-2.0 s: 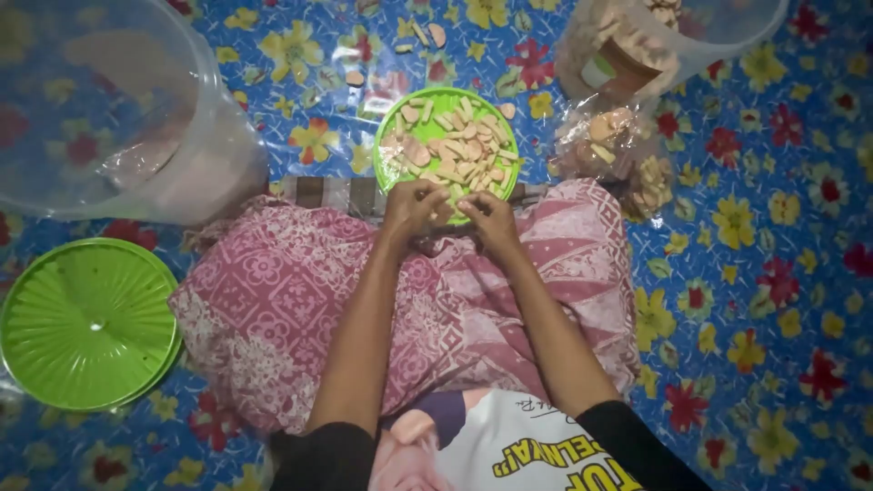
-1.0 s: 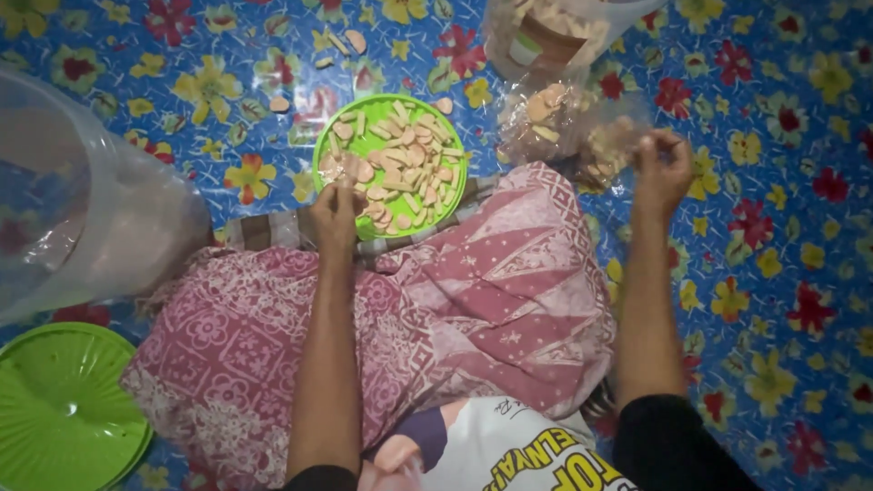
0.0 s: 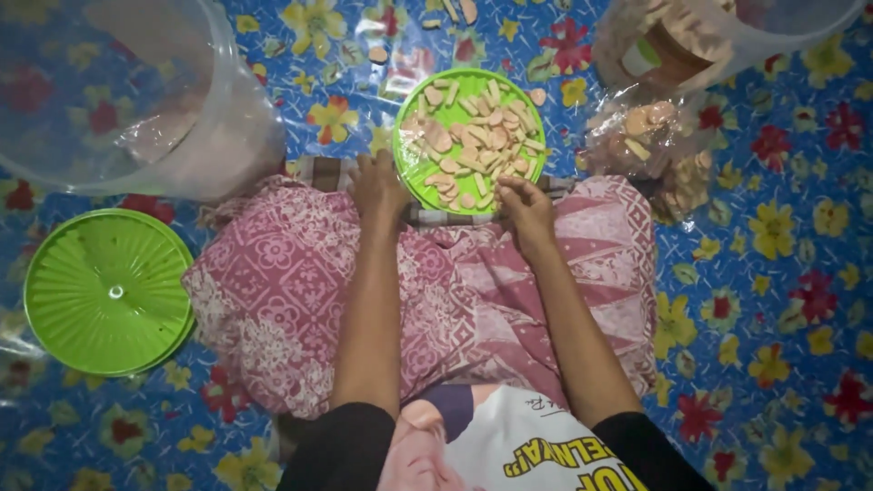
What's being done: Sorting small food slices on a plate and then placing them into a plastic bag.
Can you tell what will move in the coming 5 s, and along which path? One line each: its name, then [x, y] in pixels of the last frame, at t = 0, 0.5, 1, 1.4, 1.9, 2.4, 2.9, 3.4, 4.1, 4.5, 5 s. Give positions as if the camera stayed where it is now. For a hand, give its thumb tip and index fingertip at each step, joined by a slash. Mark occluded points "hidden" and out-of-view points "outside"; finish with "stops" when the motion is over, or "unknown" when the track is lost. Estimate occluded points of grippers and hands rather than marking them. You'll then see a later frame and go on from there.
small clear plastic bag of food slices: [379, 147] [388, 146] [468, 183] [478, 186] [489, 203] [484, 208] [481, 208] [478, 207] [485, 205] [482, 208] [483, 200]
left hand: [408, 178]/[390, 162] [397, 163]/[396, 163] [458, 170]/[445, 164] [465, 176]/[440, 155] [496, 194]/[493, 184] [488, 197]/[485, 194] [485, 203]/[480, 202] [476, 200]/[472, 198] [476, 193]/[471, 191] [484, 198]/[474, 199] [483, 202]/[480, 171]
right hand: [502, 191]/[503, 179] [500, 193]/[500, 182] [487, 197]/[487, 188] [502, 189]/[500, 185] [495, 195]/[494, 190] [483, 209]/[483, 205] [482, 215]/[482, 212] [482, 209]/[482, 209] [490, 199]/[494, 196] [496, 210]/[482, 206] [499, 216]/[492, 208]

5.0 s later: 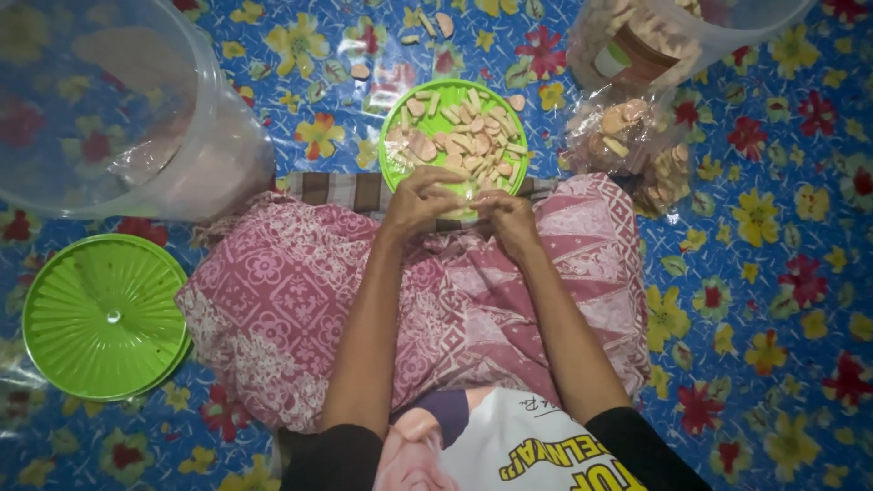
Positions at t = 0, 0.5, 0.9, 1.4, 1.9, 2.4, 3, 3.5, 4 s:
small clear plastic bag of food slices: [464, 205] [460, 196] [426, 160] [422, 157] [461, 198] [461, 205] [405, 154] [412, 153] [459, 195]
left hand: [463, 206]/[458, 176] [452, 195]/[448, 180] [419, 161]/[407, 151] [424, 166]/[412, 151] [454, 196]/[449, 180] [463, 207]/[461, 186] [410, 161]/[392, 144] [422, 166]/[408, 147] [453, 197]/[446, 172]
right hand: [482, 219]/[475, 211] [490, 196]/[484, 183] [473, 173]/[463, 165] [458, 180]/[457, 164] [477, 189]/[483, 177] [462, 202]/[472, 189] [439, 205]/[432, 187] [445, 195]/[443, 189] [480, 193]/[477, 187]

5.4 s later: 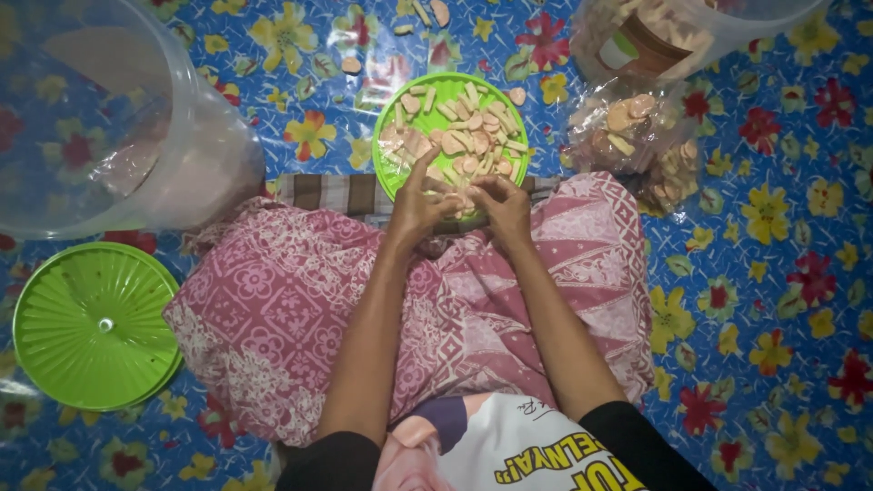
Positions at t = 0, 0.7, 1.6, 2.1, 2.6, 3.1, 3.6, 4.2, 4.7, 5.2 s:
small clear plastic bag of food slices: [457, 203] [456, 196] [453, 203] [457, 200] [455, 200] [457, 205] [461, 202] [457, 209] [468, 193] [482, 187]
left hand: [462, 206]/[438, 143] [449, 184]/[433, 156] [442, 184]/[443, 180] [447, 182]/[448, 171] [463, 211]/[462, 184] [450, 188]/[448, 196] [467, 206]/[457, 195] [448, 195]/[448, 172] [470, 210]/[451, 175] [460, 212]/[459, 206]
right hand: [465, 194]/[472, 182] [459, 205]/[462, 190] [460, 204]/[458, 188] [467, 190]/[467, 185] [468, 189]/[468, 186] [469, 190]/[468, 192] [469, 184]/[470, 191] [461, 197]/[462, 196] [480, 182]/[481, 182] [504, 177]/[504, 176]

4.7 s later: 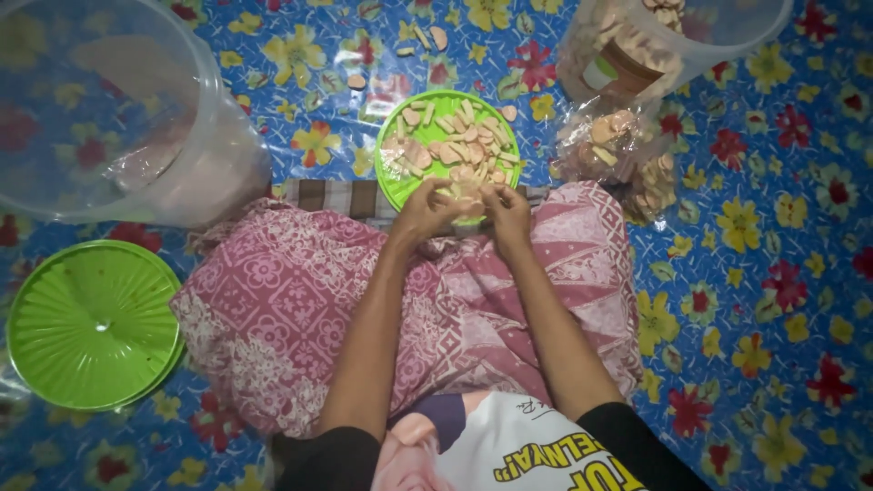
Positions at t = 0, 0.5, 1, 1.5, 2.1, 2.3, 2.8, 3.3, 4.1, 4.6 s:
small clear plastic bag of food slices: [467, 199] [475, 195] [632, 160] [641, 173] stops
small clear plastic bag: hidden hidden hidden hidden [375, 159] [376, 160] [447, 201] [452, 218] [463, 218] [462, 222]
left hand: [469, 214]/[451, 182] [460, 216]/[459, 211] [448, 200]/[449, 192] [363, 168]/[351, 157] [408, 190]/[402, 166] [404, 178]/[402, 172] [430, 185]/[432, 185] [454, 198]/[450, 184] [459, 203]/[452, 204] [464, 207]/[449, 210]
right hand: [479, 188]/[480, 189] [501, 185]/[501, 184] [657, 163]/[666, 167] [634, 160]/[645, 146] [482, 209]/[480, 199] [485, 208]/[483, 199] [474, 200]/[469, 195] [463, 218]/[459, 213] [462, 217]/[466, 213] [470, 223]/[460, 222]

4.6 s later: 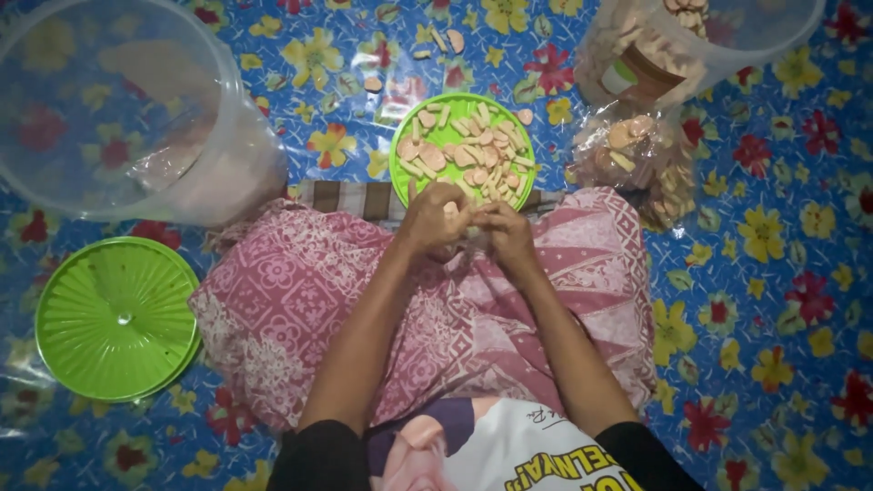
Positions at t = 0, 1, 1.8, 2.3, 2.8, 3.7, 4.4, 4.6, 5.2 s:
small clear plastic bag: [473, 226] [477, 230] [463, 208] [468, 202] [477, 211] [423, 147] [406, 130] [404, 125] [449, 167]
left hand: [475, 211]/[461, 214] [474, 229]/[478, 204] [451, 207]/[452, 190] [467, 218]/[463, 196] [470, 221]/[473, 201] [426, 154]/[414, 142] [398, 133]/[387, 123] [400, 133]/[390, 124] [430, 163]/[422, 143]
right hand: [482, 227]/[471, 226] [491, 236]/[476, 223] [466, 213]/[470, 199] [469, 216]/[474, 211] [477, 215]/[477, 210] [511, 146]/[515, 124] [460, 149]/[456, 139] [431, 156]/[419, 136] [464, 163]/[474, 152]

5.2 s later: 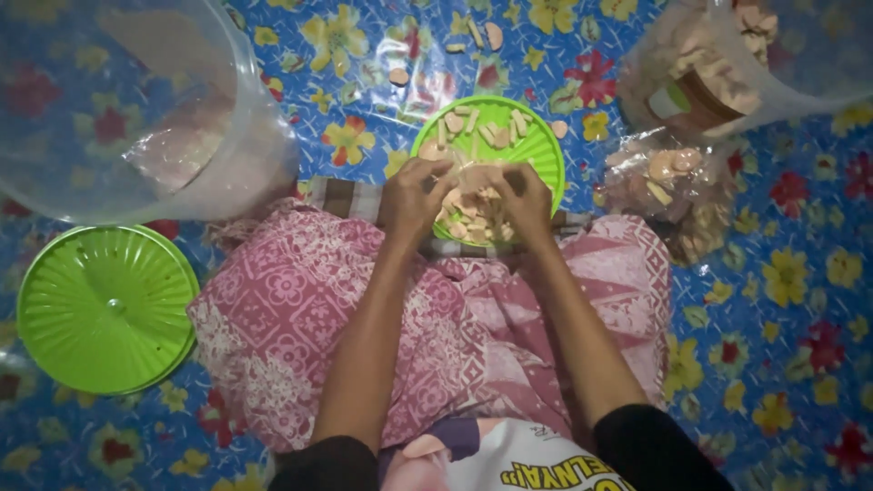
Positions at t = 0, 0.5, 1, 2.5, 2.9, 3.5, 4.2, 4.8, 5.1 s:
small clear plastic bag: [476, 188] [493, 225] [499, 238] [485, 222] [492, 233] [495, 234] [485, 220] [498, 230] [496, 230]
left hand: [457, 186]/[452, 164] [480, 224]/[486, 206] [499, 215]/[501, 211] [476, 210]/[473, 185] [482, 231]/[491, 204] [496, 215]/[506, 207] [486, 216]/[490, 188] [490, 228]/[496, 197] [497, 232]/[497, 194]
right hand: [491, 183]/[502, 173] [511, 225]/[520, 211] [501, 229]/[499, 220] [505, 221]/[509, 211] [500, 226]/[505, 213] [497, 228]/[503, 216] [531, 203]/[535, 192] [504, 228]/[515, 217] [503, 233]/[508, 219]

